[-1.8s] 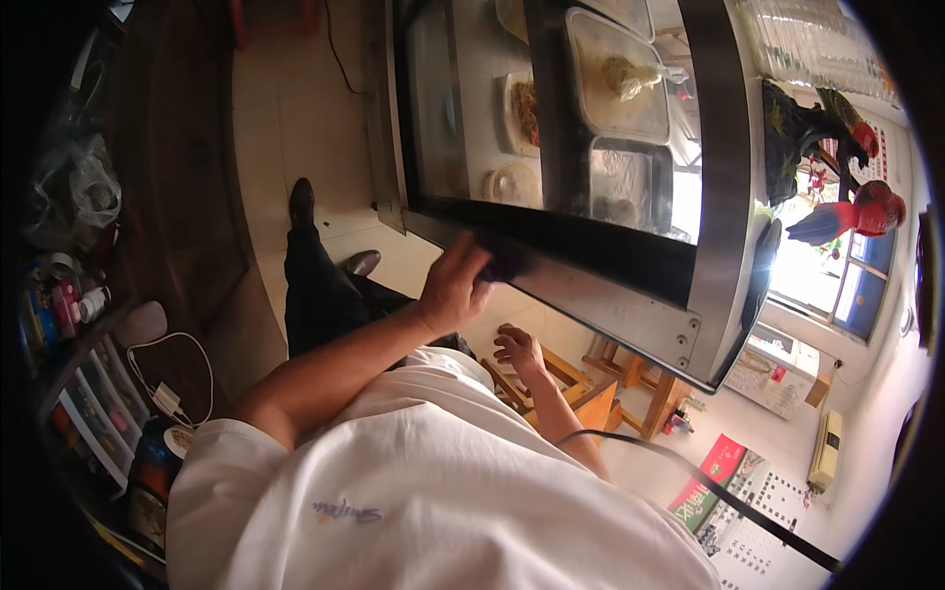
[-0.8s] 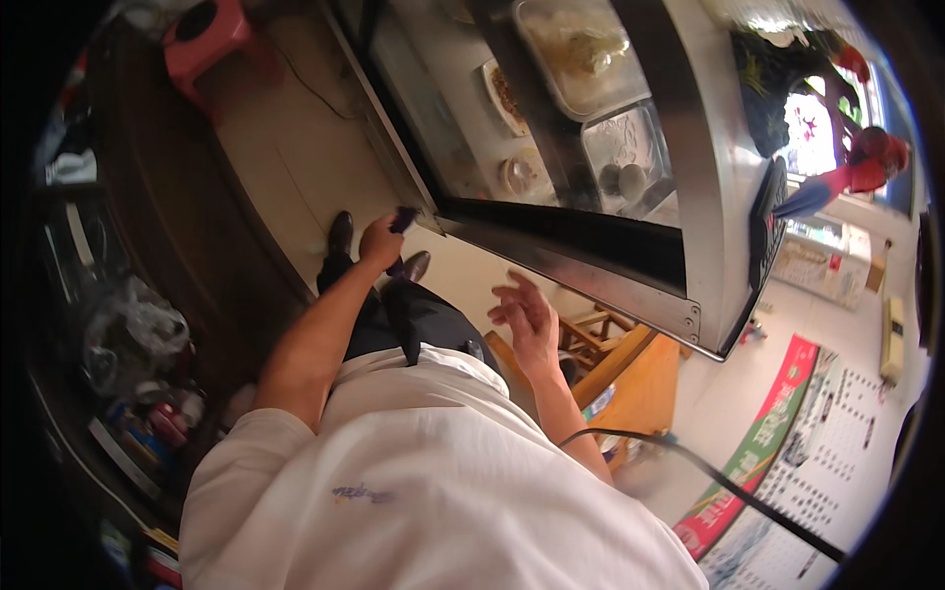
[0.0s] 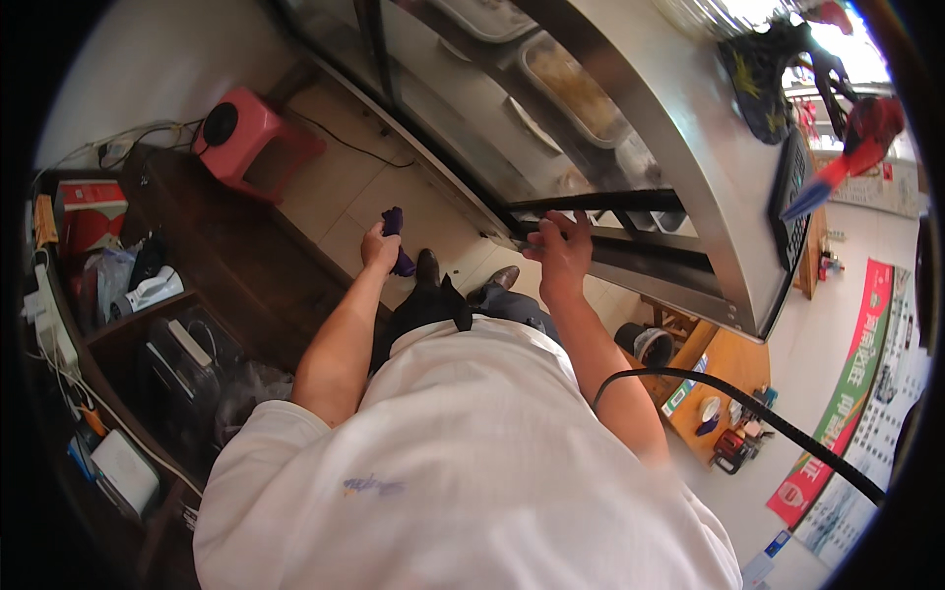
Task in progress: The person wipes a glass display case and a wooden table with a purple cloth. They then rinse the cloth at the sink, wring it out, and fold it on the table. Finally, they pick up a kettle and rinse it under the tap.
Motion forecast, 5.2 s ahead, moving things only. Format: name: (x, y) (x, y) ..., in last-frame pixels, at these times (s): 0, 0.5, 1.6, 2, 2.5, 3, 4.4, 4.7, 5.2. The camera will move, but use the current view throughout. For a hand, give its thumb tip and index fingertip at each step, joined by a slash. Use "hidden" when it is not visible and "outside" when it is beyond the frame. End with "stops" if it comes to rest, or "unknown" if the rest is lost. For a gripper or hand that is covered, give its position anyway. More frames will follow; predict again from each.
purple cloth: (396, 240) (407, 223) (487, 147) (519, 171) (500, 215) (446, 165) (460, 104) (453, 137) (499, 184)
black-framed sliding glass door: (495, 103) (414, 40) hidden hidden hidden hidden hidden hidden hidden
left hand: (393, 238)/(382, 221) (402, 224)/(402, 209) (521, 148)/(521, 141) (555, 178)/(552, 176) (485, 218)/(488, 215) (445, 174)/(441, 162) (473, 114)/(472, 111) (478, 150)/(479, 152) (521, 211)/(521, 206)
right hand: (544, 226)/(567, 208) (406, 109)/(436, 79) (565, 344)/(555, 327) (564, 335)/(552, 321) (546, 321)/(541, 310) (559, 330)/(551, 322) (585, 348)/(584, 348) (580, 341)/(576, 341) (569, 345)/(568, 343)

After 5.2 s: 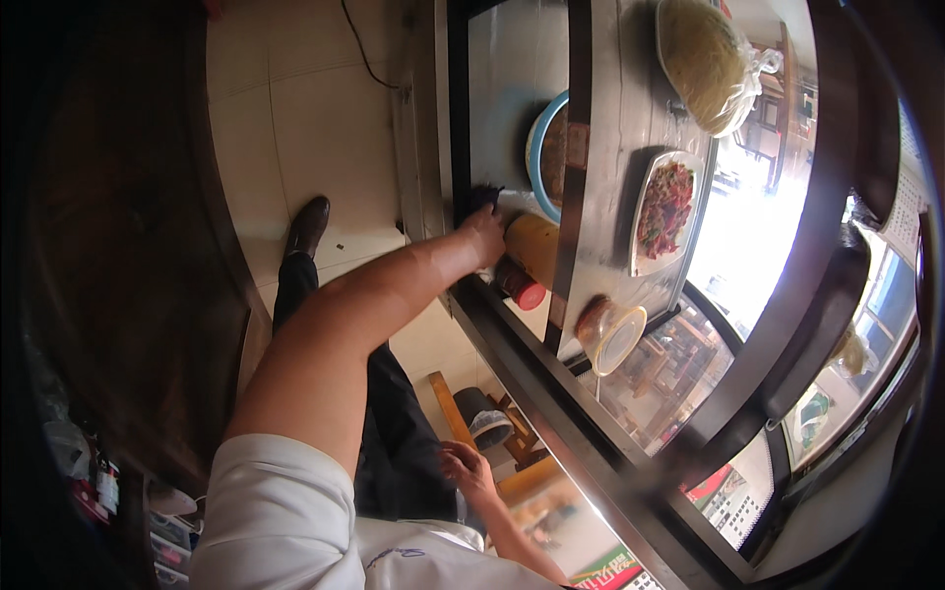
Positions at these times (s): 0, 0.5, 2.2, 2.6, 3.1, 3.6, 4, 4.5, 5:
purple cloth: (481, 202) (450, 61) (449, 272) (267, 194) (262, 235) (263, 214) (232, 218) (217, 230) (234, 260)
black-framed sliding glass door: hidden hidden outside outside outside (547, 41) (497, 90) (492, 76) (477, 108)
left hand: (484, 257)/(484, 248) (480, 106)/(478, 97) (430, 277)/(434, 271) (262, 193)/(272, 182) (252, 235)/(265, 223) (260, 202)/(264, 197) (231, 206)/(245, 196) (214, 217)/(236, 202) (224, 261)/(248, 238)
right hand: (445, 455)/(442, 446) (450, 459)/(446, 450) (470, 434)/(462, 417) (663, 12)/(676, 11) outside (624, 216)/(632, 214) (581, 338)/(563, 342) (592, 359)/(561, 344) (563, 352)/(565, 343)

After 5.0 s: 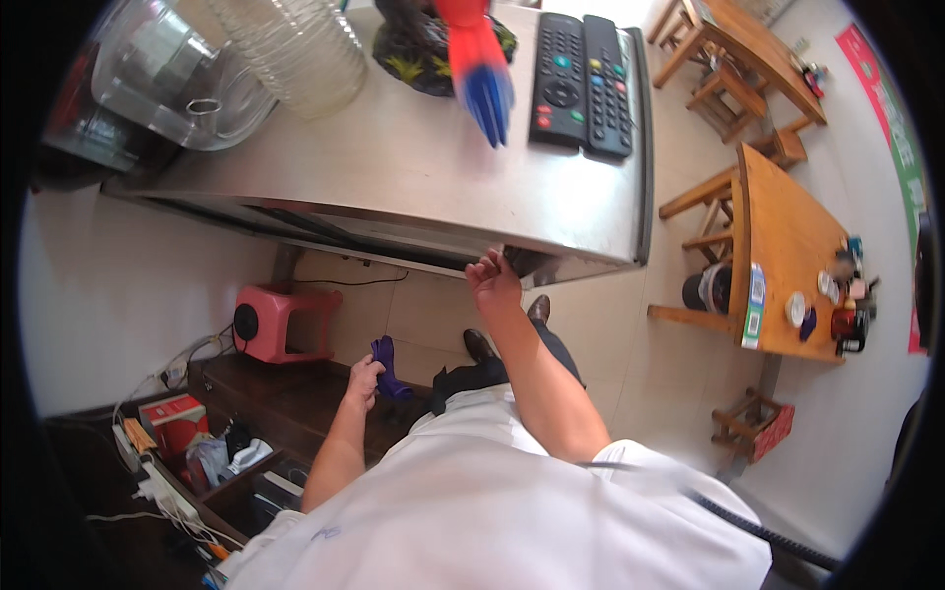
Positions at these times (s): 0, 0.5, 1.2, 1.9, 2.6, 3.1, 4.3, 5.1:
purple cloth: (387, 367) (374, 364) (460, 329) (670, 314) (759, 340) (796, 367) (809, 323) (819, 263)
purple cloth: (808, 323) (808, 323) (808, 323) (808, 323) (808, 323) (808, 323) (815, 313) (820, 267)
left hand: (383, 369)/(385, 360) (370, 359)/(375, 352) (449, 328)/(464, 312) (673, 313)/(679, 296) (756, 334)/(762, 317) (785, 354)/(784, 347) (786, 298)/(780, 290) (773, 305)/(769, 299)
right hand: (496, 256)/(488, 255) (471, 291)/(471, 277) (542, 338)/(536, 332) (674, 320)/(664, 312) (763, 349)/(768, 342) (800, 373)/(803, 367) (811, 321)/(816, 314) (823, 263)/(822, 254)

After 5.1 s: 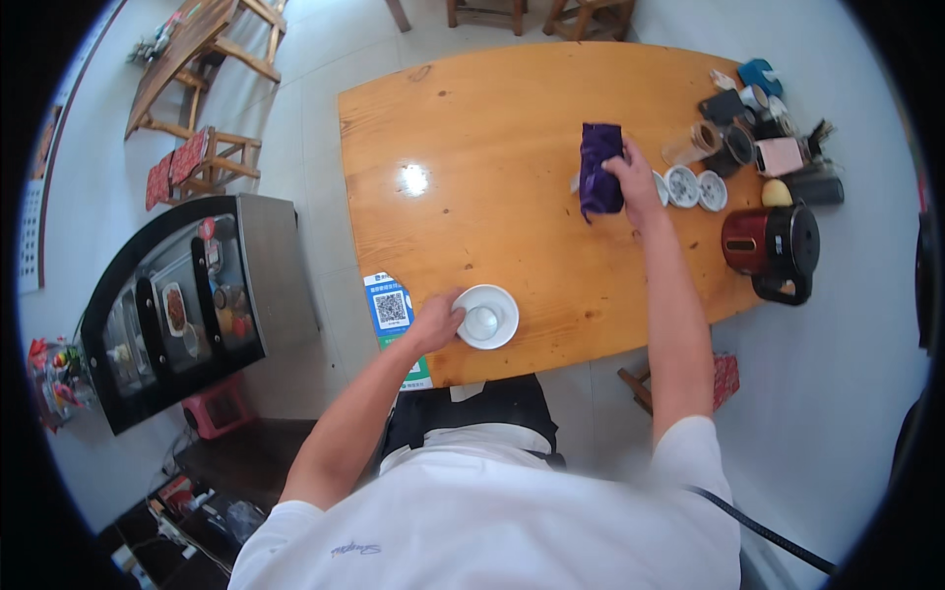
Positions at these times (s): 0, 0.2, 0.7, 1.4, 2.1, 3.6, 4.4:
purple cloth: (600, 167) (574, 121) (574, 116) (459, 86) (650, 286) (435, 324) (515, 344)
purple cloth: (598, 176) (574, 129) (573, 123) (458, 90) (646, 290) (431, 328) (511, 345)
white bowl with a small glass inside: (484, 316) (452, 331) (409, 333) (326, 347) (355, 362) (320, 374) (455, 415)
left hand: (459, 309)/(466, 294) (425, 331)/(427, 314) (389, 339)/(390, 318) (313, 358)/(312, 339) (336, 365)/(334, 347) (302, 368)/(305, 350) (427, 395)/(428, 367)
right hand: (607, 163)/(605, 143) (587, 114)/(579, 106) (564, 130)/(595, 105) (456, 103)/(475, 81) (632, 300)/(659, 285) (447, 340)/(440, 319) (501, 367)/(523, 347)

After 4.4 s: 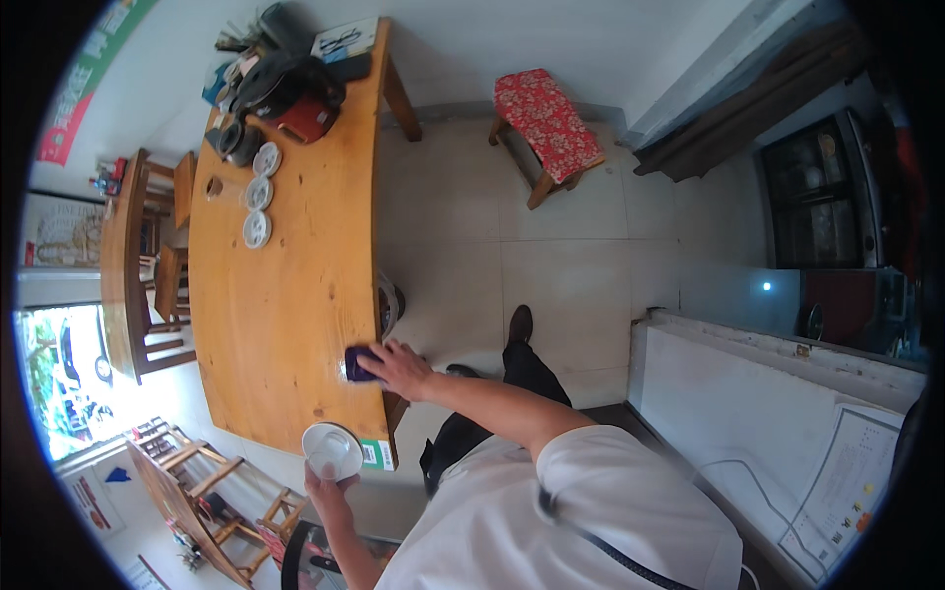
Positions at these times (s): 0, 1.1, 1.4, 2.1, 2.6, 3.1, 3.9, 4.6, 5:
purple cloth: (360, 363) (663, 381) (742, 292) (843, 308) (845, 350) (857, 374) (877, 371) (888, 355) (890, 339)
purple cloth: (359, 367) (658, 384) (738, 292) (842, 307) (844, 347) (857, 372) (877, 370) (888, 354) (891, 338)
white bowl with a small glass inside: (332, 451) (618, 176) (725, 181) (831, 249) (853, 292) (862, 316) (877, 308) (884, 283) (883, 277)
left hand: (328, 461)/(325, 448) (609, 163)/(612, 160) (723, 168)/(719, 168) (834, 237)/(832, 241) (856, 283)/(853, 287) (864, 309)/(862, 311) (877, 303)/(875, 303) (884, 281)/(882, 281) (884, 274)/(882, 274)
right hand: (386, 378)/(363, 357) (668, 378)/(670, 374) (747, 295)/(742, 292) (847, 319)/(840, 309) (848, 351)/(843, 350) (860, 376)/(854, 376) (880, 372)/(874, 372) (890, 355)/(886, 355) (892, 342)/(889, 341)

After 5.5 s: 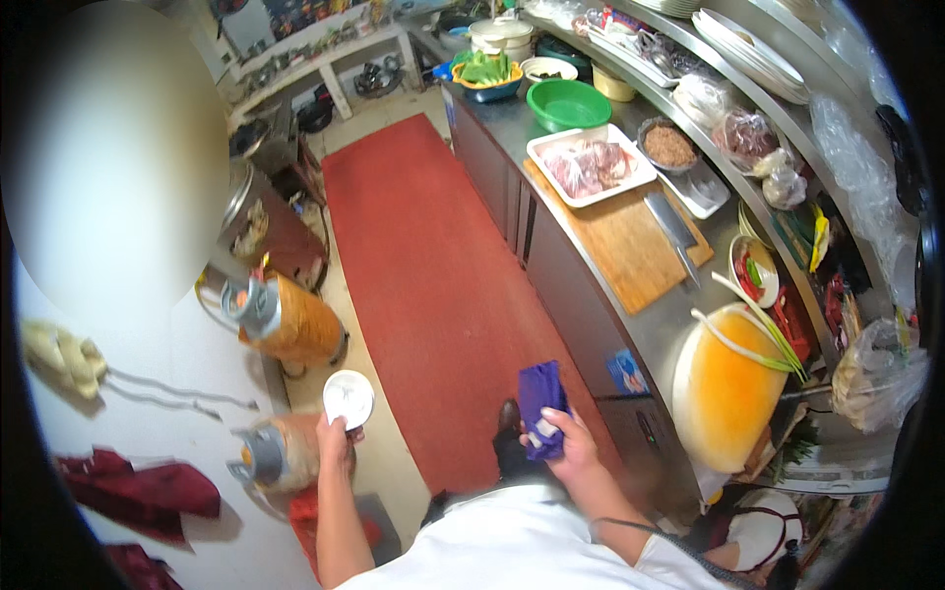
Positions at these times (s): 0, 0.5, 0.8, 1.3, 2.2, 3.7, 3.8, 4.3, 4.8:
purple cloth: (542, 409) (435, 183) (402, 114) (390, 39) (407, 7) (416, 12) (417, 11) (429, 4) outside
purple cloth: (542, 422) (436, 191) (402, 118) (390, 41) (405, 9) (411, 11) (411, 10) (424, 4) (440, 1)
white bowl with a small glass inside: (349, 400) (334, 244) (323, 148) (338, 75) (384, 4) (478, 25) (478, 25) (471, 11) (471, 11)
left hand: (344, 420)/(344, 408) (325, 271)/(329, 266) (318, 172)/(323, 171) (331, 94)/(333, 96) (377, 16)/(379, 17) (477, 30)/(480, 33) (476, 31)/(478, 33) (465, 20)/(469, 21) outside
right hand: (547, 410)/(542, 393) (430, 182)/(435, 182) (404, 108)/(409, 110) (389, 35)/(395, 41) (405, 4)/(412, 10) (414, 7)/(419, 16) (415, 6)/(420, 15) outside/(432, 8) outside/(447, 0)

